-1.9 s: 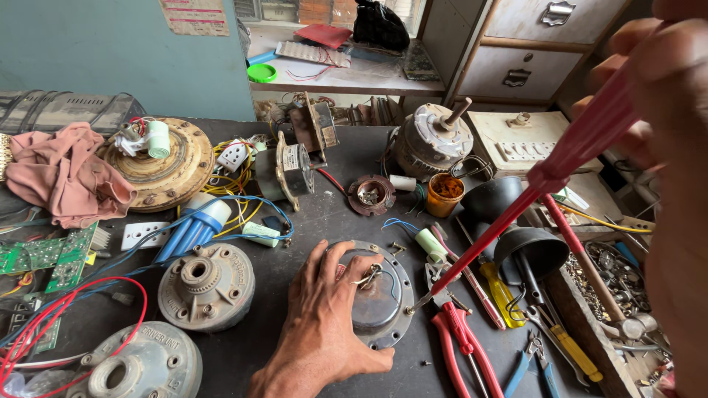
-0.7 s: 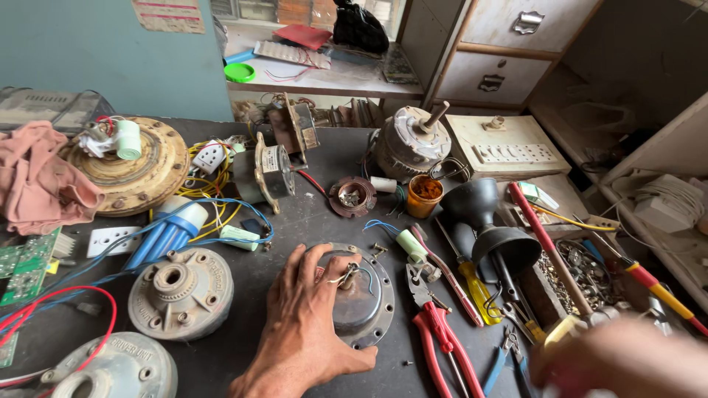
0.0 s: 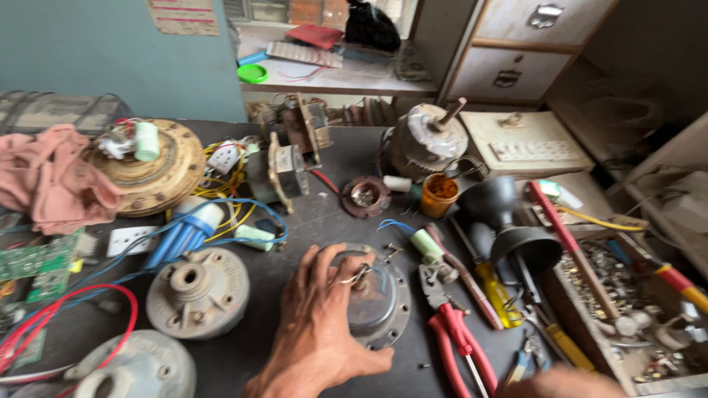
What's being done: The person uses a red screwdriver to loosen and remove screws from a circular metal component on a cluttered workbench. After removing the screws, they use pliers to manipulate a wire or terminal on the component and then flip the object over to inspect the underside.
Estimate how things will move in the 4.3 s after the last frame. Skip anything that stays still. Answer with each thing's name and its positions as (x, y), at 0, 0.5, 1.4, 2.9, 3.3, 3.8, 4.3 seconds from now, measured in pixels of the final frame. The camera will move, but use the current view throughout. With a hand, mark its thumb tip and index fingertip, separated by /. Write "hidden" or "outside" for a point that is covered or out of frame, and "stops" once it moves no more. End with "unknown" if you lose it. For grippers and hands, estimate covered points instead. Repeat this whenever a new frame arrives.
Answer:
red screwdriver: (560, 336) (533, 288) hidden (557, 199) (556, 198) (558, 198) (552, 194)
round dark metal fan motor: (367, 296) (363, 299) (367, 324) stops
left hand: (384, 354)/(367, 249) (367, 363)/(353, 241) (370, 379)/(363, 267) (379, 380)/(362, 271) (377, 385)/(362, 271) (372, 384)/(363, 272) (372, 382)/(365, 274)
right hand: (500, 370)/(500, 361) (405, 266)/(408, 261) unknown

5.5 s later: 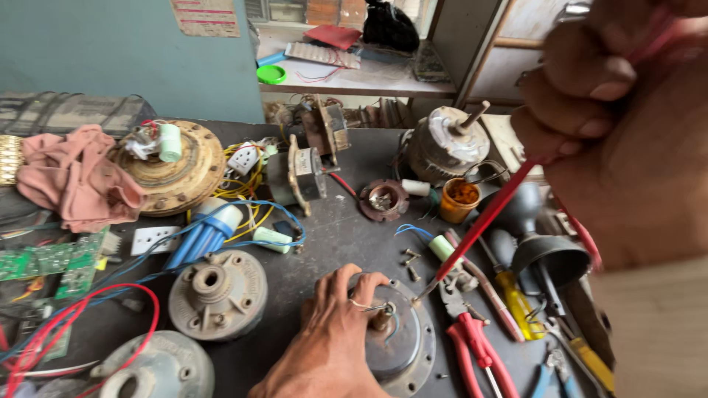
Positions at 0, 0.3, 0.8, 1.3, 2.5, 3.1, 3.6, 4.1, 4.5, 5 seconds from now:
red screwdriver: (525, 169) (486, 144) (507, 128) (528, 148) (549, 178) (545, 161) (521, 164) (513, 167) (522, 171) (547, 167)
round dark metal fan motor: (386, 332) (381, 335) (383, 337) (381, 341) (376, 311) stops
small metal screw: (416, 302) (418, 315) (419, 309) (416, 315) (408, 280) stops
left hand: (391, 392)/(379, 280) (380, 392)/(382, 283) outside/(386, 281) outside/(383, 283) (382, 376)/(378, 258) (381, 374)/(384, 256) (384, 372)/(387, 258) (385, 370)/(390, 257) (385, 371)/(389, 258) (381, 374)/(388, 258)
right hand: (647, 12)/(635, 90) outside/(561, 50) outside/(614, 72) (648, 14)/(612, 102) outside/(646, 8) outside/(639, 25) (675, 59)/(616, 39) (643, 81)/(607, 46) (636, 73)/(594, 59) (668, 106)/(603, 90)

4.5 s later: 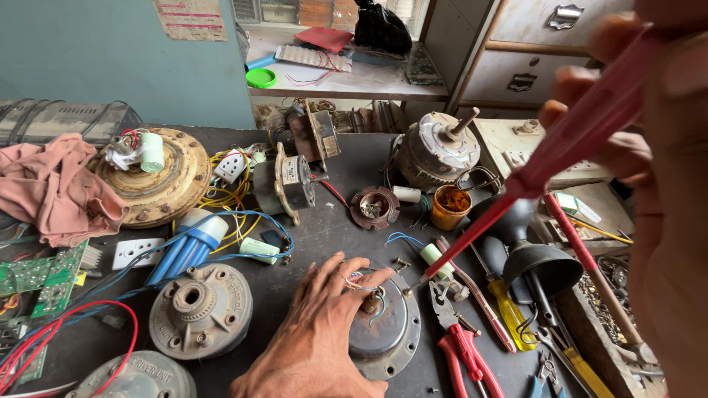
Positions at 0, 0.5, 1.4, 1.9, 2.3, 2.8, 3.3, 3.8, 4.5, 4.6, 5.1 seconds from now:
red screwdriver: (522, 186) (548, 178) (538, 181) (549, 179) (551, 170) (560, 163) (569, 162) (516, 208) (431, 273) (431, 268) (436, 264)
right hand: (650, 83)/(599, 64) (680, 115)/(608, 95) (651, 117)/(593, 104) (620, 131)/(577, 117) (606, 142)/(571, 127) (586, 149)/(562, 137) (557, 157)/(545, 145) (476, 237)/(482, 232) (406, 298)/(411, 284) (410, 295)/(411, 278) (418, 280)/(421, 266)

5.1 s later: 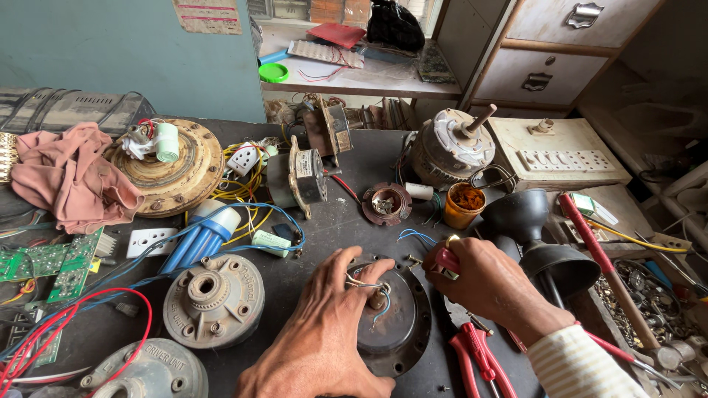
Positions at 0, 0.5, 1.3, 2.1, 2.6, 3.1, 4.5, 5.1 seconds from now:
red screwdriver: (448, 261) (456, 249) (438, 269) (479, 303) stops
round dark metal fan motor: (383, 317) (378, 315) (380, 318) (379, 319) (379, 307) (398, 305) (379, 312) (379, 308)
left hand: (384, 385)/(382, 259) (365, 390)/(327, 239) (394, 300)/(377, 285) (401, 395)/(351, 247) (402, 373)/(349, 254) (424, 379)/(377, 258) (393, 367)/(351, 251) (388, 361)/(352, 251)
right hand: (428, 278)/(431, 264) (427, 253)/(440, 245) (429, 273)/(435, 254) (423, 309)/(421, 290) (430, 275)/(401, 297) (464, 276)/(420, 270) (507, 316)/(520, 314) (483, 320)/(491, 312)

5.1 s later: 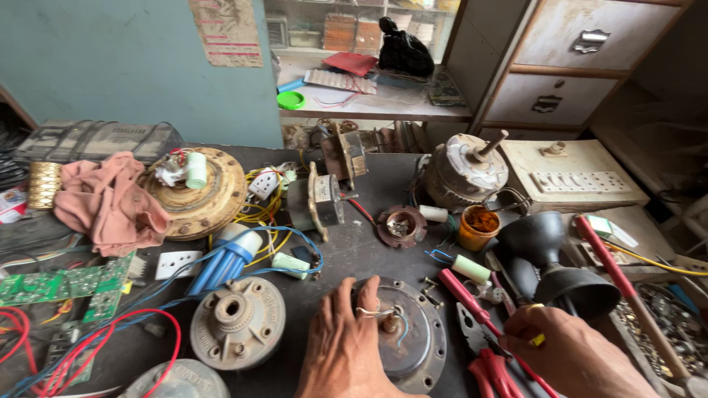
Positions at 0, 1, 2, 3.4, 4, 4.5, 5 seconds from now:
round dark metal fan motor: (396, 333) (395, 339) (399, 340) (397, 347) (395, 347) (390, 340) (392, 338)
claw hammer with red-wrapped handle: (633, 297) (645, 292) outside (457, 317) (456, 312) (491, 279) (474, 325)
left hand: (406, 386)/(370, 275) outside/(368, 275) outside/(372, 275) (407, 318)/(389, 313) (404, 313)/(386, 314) stops
right hand: (501, 346)/(509, 338) (647, 306)/(650, 313) (660, 266)/(651, 276) (492, 325)/(480, 320) (485, 323)/(472, 313) (474, 293)/(480, 304) (450, 329)/(474, 342)

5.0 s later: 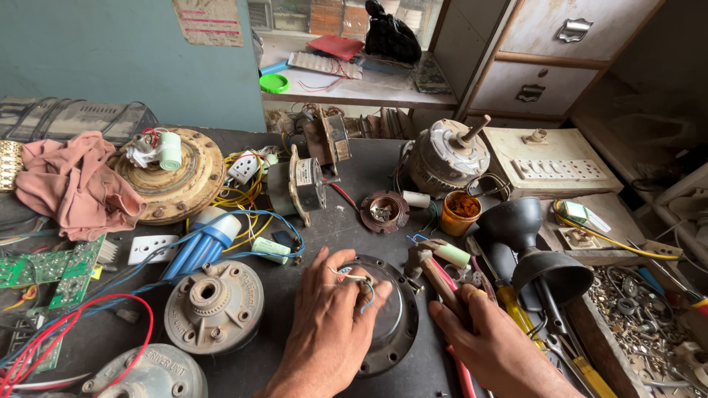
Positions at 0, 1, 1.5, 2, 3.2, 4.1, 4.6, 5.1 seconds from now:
round dark metal fan motor: (374, 315) (370, 317) (371, 321) (373, 324) (372, 320) (369, 299) (378, 302) (378, 309)
claw hammer with red-wrapped handle: (454, 301) (458, 303) (448, 307) (448, 307) (457, 296) (499, 256) (445, 292) hidden
left hand: (385, 289)/(366, 287) (379, 275)/(369, 282) (380, 292)/(379, 285) (384, 284)/(376, 282) (383, 272)/(347, 251) (408, 312)/(315, 247) (330, 284)/(369, 265) (340, 273)/(389, 269)
right hand: (431, 306)/(454, 318) (444, 318)/(461, 306) (441, 329)/(457, 306) (438, 325)/(446, 295) (441, 308)/(458, 296) (480, 259)/(485, 281) (445, 314)/(455, 278) (454, 305)/(458, 274)

